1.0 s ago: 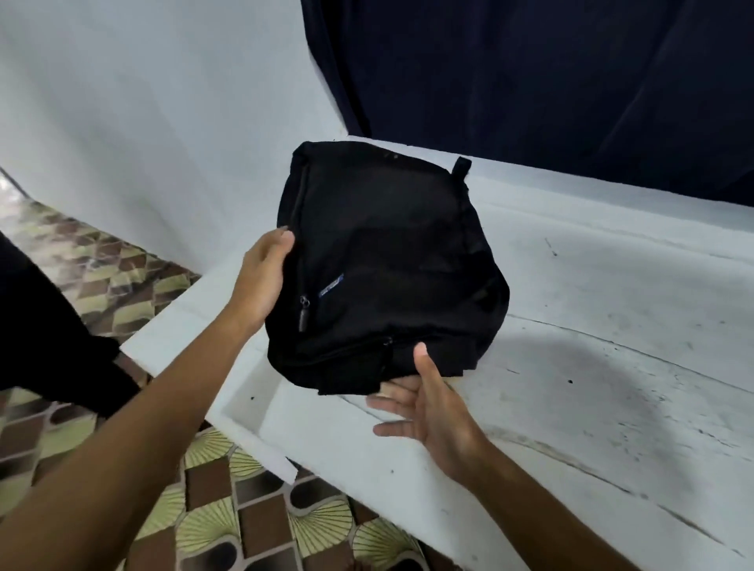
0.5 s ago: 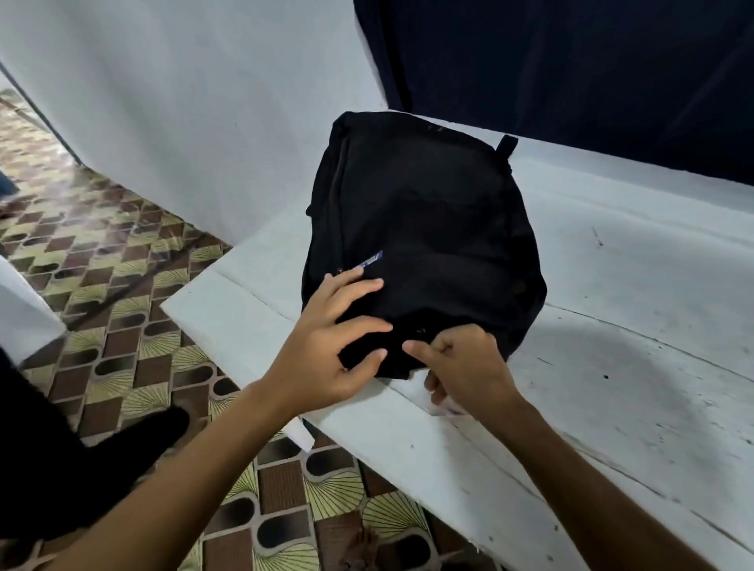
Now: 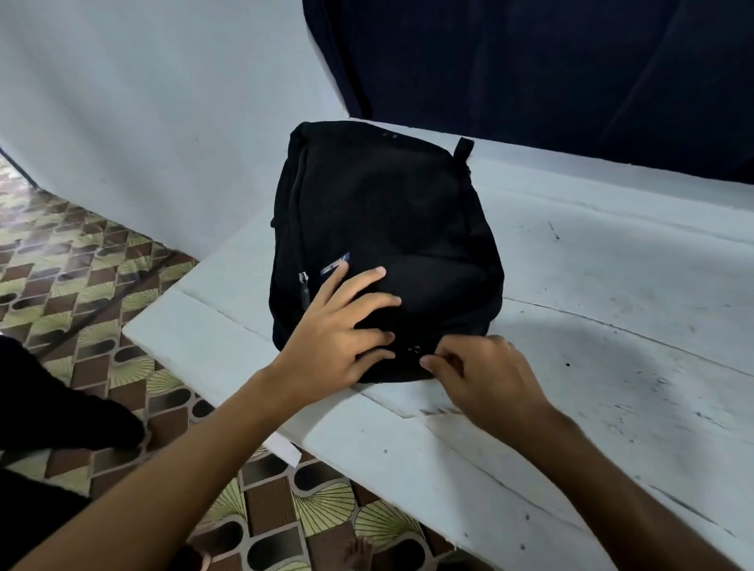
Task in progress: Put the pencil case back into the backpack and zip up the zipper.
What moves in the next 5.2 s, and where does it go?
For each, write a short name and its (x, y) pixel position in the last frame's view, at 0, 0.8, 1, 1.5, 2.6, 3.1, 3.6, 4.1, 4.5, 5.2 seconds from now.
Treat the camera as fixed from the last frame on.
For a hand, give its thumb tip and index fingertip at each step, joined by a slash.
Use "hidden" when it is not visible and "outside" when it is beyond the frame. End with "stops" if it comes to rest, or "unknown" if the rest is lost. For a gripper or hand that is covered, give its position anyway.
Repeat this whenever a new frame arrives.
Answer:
black backpack: (386, 250) (388, 255) (383, 254) (319, 249) (311, 245) (315, 242) (307, 253) (345, 267) (358, 272) (366, 186)
left hand: (395, 343)/(385, 337) (295, 253)/(318, 257) (286, 235)/(328, 252) (265, 200)/(263, 196) (336, 356)/(318, 360) (336, 369)/(325, 367) (194, 229)/(216, 234) (212, 257)/(264, 276) (248, 289)/(289, 330) outside/(232, 63)
right hand: (421, 355)/(443, 373) (529, 239)/(466, 272) (516, 241)/(448, 282) (346, 325)/(345, 325) (416, 289)/(422, 306) (440, 253)/(439, 268) (372, 292)/(349, 344) (436, 268)/(429, 301) (464, 284)/(439, 315) outside/(498, 61)

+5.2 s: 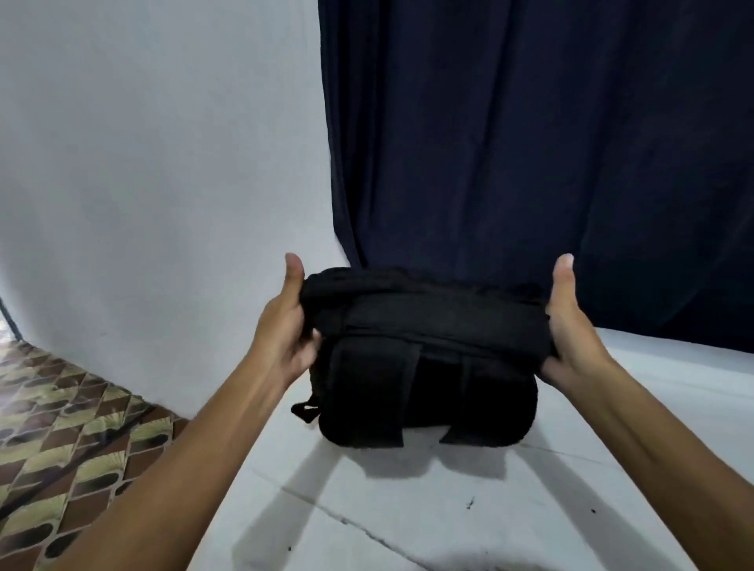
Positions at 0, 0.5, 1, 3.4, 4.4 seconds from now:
black backpack: (424, 356) (417, 332) (415, 329) (449, 383) (527, 324)
left hand: (295, 254)/(336, 281) (307, 208)/(325, 235) (465, 309)/(421, 264) (392, 386)/(334, 352) (424, 225)/(434, 256)
right hand: (558, 253)/(495, 279) (544, 200)/(520, 248) (520, 204)/(508, 250) (581, 312)/(512, 318) (673, 198)/(612, 237)

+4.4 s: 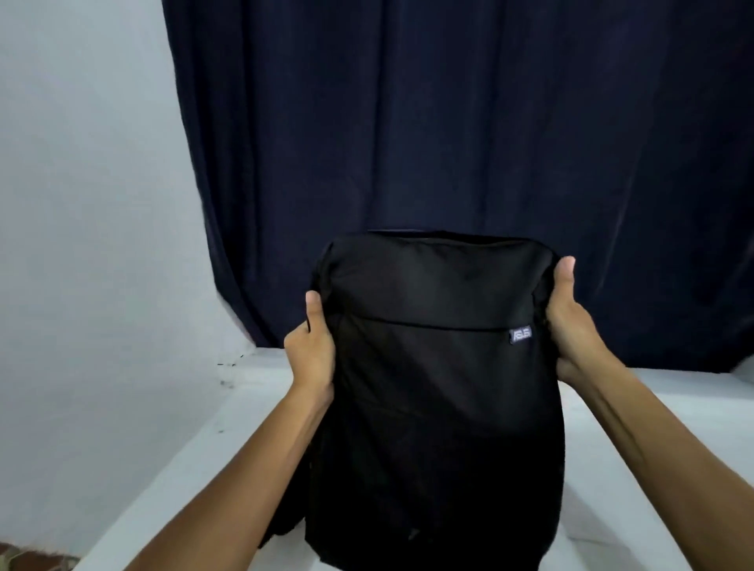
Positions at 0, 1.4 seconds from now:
black backpack: (438, 403) (518, 361)
left hand: (309, 292)/(327, 326) (507, 364)/(485, 319)
right hand: (560, 254)/(510, 292) (524, 347)/(540, 306)

